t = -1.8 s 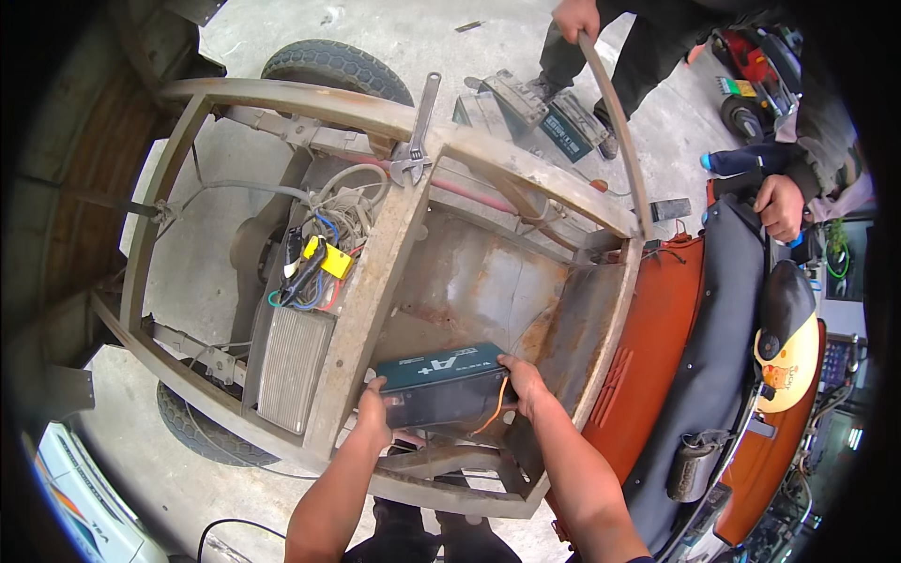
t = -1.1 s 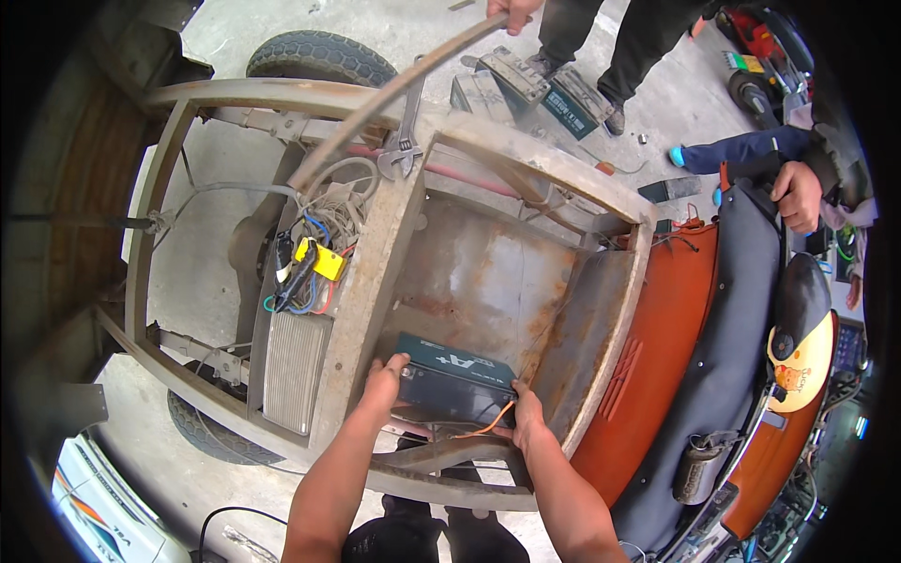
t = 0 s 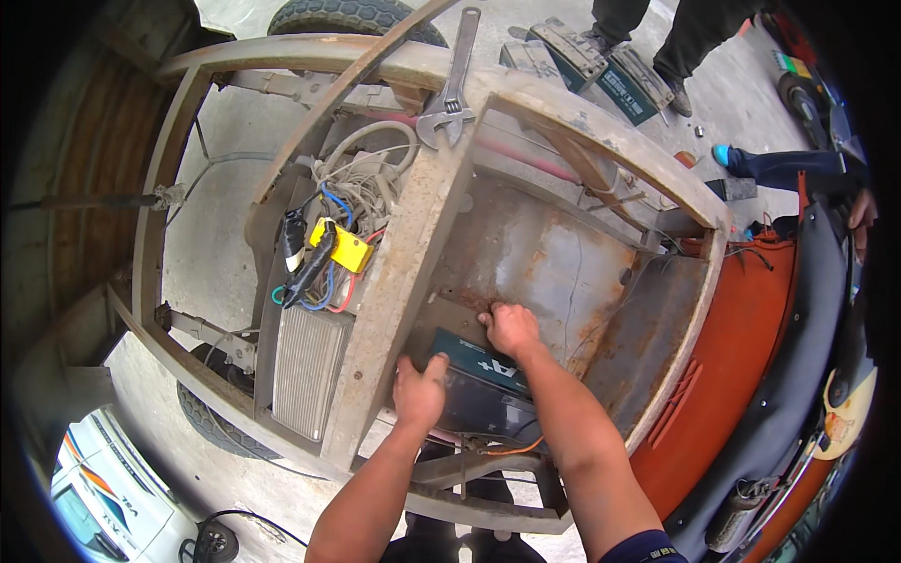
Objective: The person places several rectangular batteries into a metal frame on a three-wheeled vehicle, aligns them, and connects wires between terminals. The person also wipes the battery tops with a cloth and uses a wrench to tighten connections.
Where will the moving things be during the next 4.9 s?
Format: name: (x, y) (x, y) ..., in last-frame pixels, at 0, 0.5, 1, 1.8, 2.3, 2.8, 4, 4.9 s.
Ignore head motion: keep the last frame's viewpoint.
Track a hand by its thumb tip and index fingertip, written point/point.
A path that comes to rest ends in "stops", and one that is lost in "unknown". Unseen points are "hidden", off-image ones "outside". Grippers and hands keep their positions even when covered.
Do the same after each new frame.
left hand: (441, 355)/(410, 359) (441, 354)/(409, 358) (443, 349)/(419, 348) (433, 367)/(415, 372) (422, 376)/(410, 392) (431, 379)/(413, 381) (470, 435)/(462, 425) (425, 460)/(410, 466)
right hand: (482, 317)/(494, 319) (482, 315)/(497, 315) (498, 415)/(518, 381) (500, 445)/(510, 395) (495, 444)/(503, 398) (493, 446)/(506, 395) (526, 425)/(530, 370) (506, 439)/(513, 400)

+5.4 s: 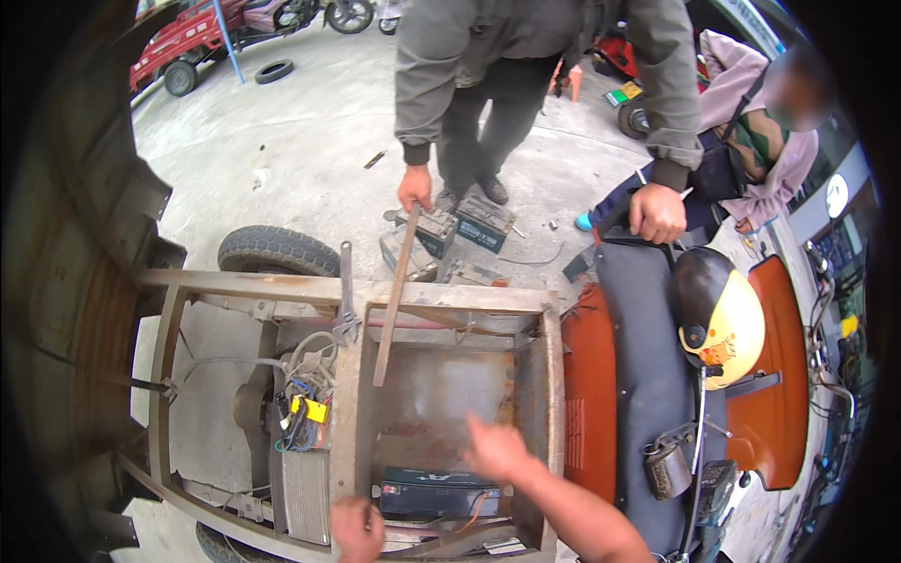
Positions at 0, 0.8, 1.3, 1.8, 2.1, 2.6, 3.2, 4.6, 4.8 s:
left hand: (373, 512)/(365, 502) (365, 470)/(332, 438) (363, 477)/(329, 441) (362, 480)/(328, 444) (363, 478)/(324, 443) (364, 465)/(331, 431) (367, 476)/(334, 444) stops
right hand: (463, 456)/(472, 413) (592, 384)/(597, 355) (595, 389)/(600, 372) (598, 386)/(604, 378) (591, 389)/(600, 383) (584, 387)/(596, 383) (599, 383)/(604, 379) (607, 379)/(604, 358) (606, 381)/(602, 355)

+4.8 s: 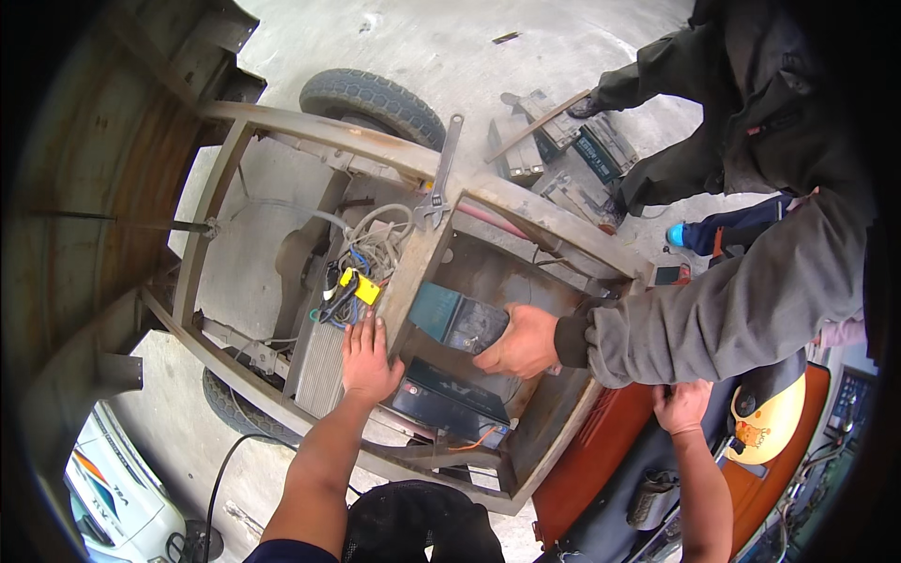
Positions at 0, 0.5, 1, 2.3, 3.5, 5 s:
dark green battery with grey top: (465, 321) (465, 321) (465, 321) (461, 347) (458, 368) (456, 377)
right hand: (654, 383)/(664, 357) (657, 386)/(672, 352) (664, 392)/(668, 376) (500, 376)/(504, 339) (461, 393)/(461, 364) (508, 385)/(503, 401)

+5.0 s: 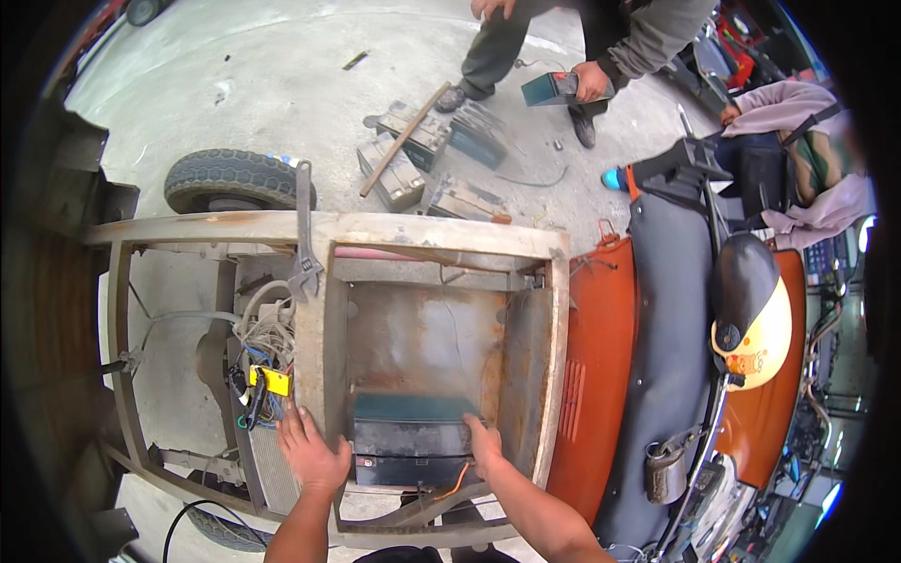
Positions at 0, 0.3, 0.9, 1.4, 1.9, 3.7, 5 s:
dark green battery with white wire: (560, 90) (560, 90) (482, 197) (450, 330) (431, 337) (392, 378) (420, 354)
left hand: (337, 441)/(299, 408) (340, 440)/(302, 408) (346, 437)/(310, 406) (350, 436)/(313, 404) (353, 438)/(316, 406) (411, 393)/(447, 362) (367, 384)/(390, 347)
right hand: (467, 413)/(471, 428) (452, 391)/(478, 361) (579, 245)/(621, 144) (494, 427)/(472, 369) (461, 409)/(452, 358) (465, 363)/(464, 359) (482, 384)/(474, 323)

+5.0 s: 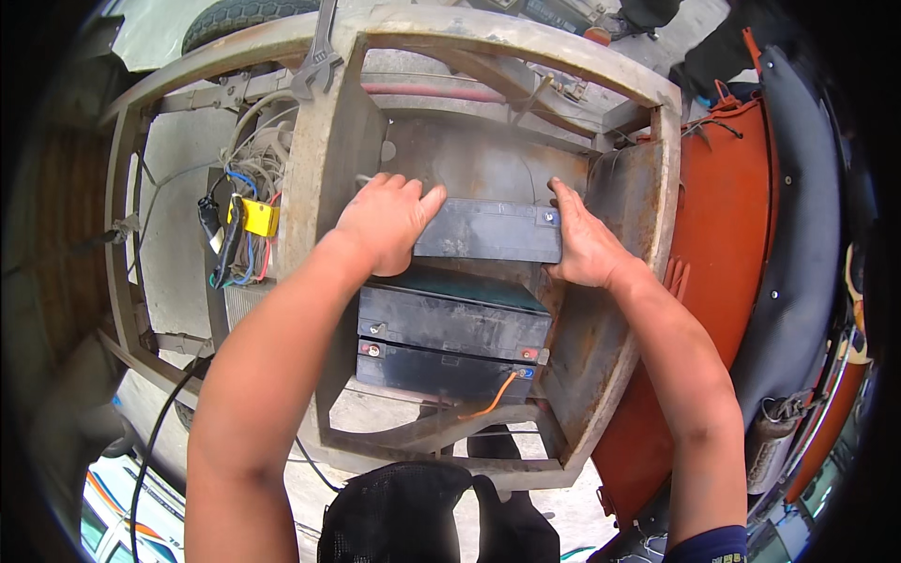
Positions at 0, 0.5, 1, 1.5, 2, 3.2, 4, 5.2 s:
dark green battery with white wire: (472, 229) (459, 248) (461, 248) (465, 252) (460, 251) stops
white wire with red terminal cap: (365, 179) (365, 179) (365, 179) (365, 179) (365, 179) (391, 205) (408, 223) (406, 227)
left hand: (393, 242)/(431, 194) (386, 245)/(425, 213) (389, 245)/(431, 213) (395, 250)/(431, 215) (413, 266)/(432, 200) (378, 225)/(368, 222) (390, 229)/(378, 222) (389, 232)/(373, 233)
right hand: (549, 267)/(549, 180) (537, 292)/(530, 229) (543, 286)/(535, 221) (539, 292)/(535, 227) (534, 292)/(530, 229) (510, 297)/(527, 266) (512, 413)/(526, 363) (437, 186)/(432, 137)

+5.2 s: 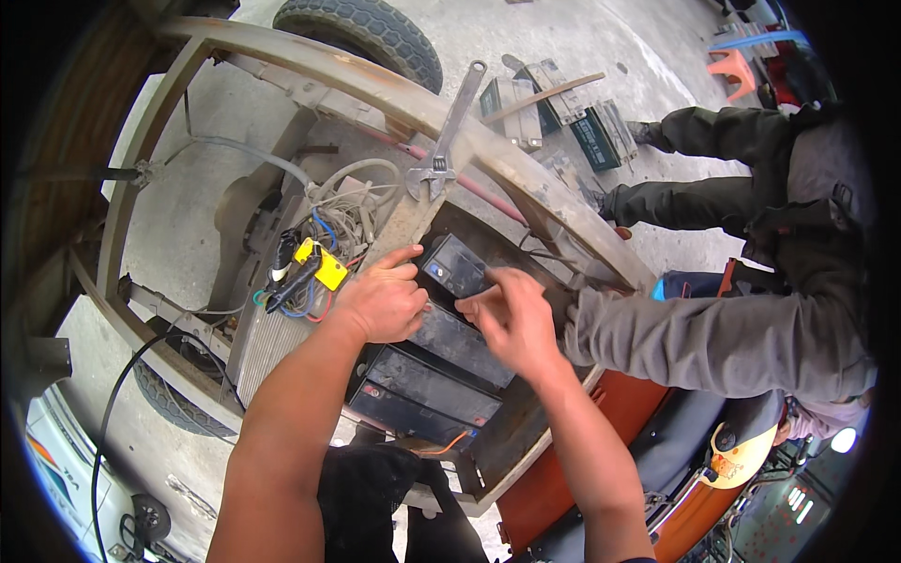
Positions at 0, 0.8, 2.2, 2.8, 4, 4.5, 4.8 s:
dark green battery with grey top: (472, 276) (472, 276) (472, 276) (465, 291) (457, 296) (472, 298) (476, 305)
white wire with red terminal cap: (425, 305) (409, 301) (401, 300) (407, 303) (405, 307) (423, 289) (423, 284)
left hand: (420, 313)/(406, 307) (408, 304)/(395, 304) (405, 304)/(393, 300) (404, 309)/(396, 304) (406, 296)/(415, 281) (407, 284)/(414, 275) (409, 280)/(413, 271)
right hand: (477, 309)/(488, 274) (485, 344)/(477, 341) (543, 321)/(550, 331) (439, 231)/(442, 243) (456, 264)/(461, 281) (536, 269)/(547, 261) (528, 372)/(523, 369)

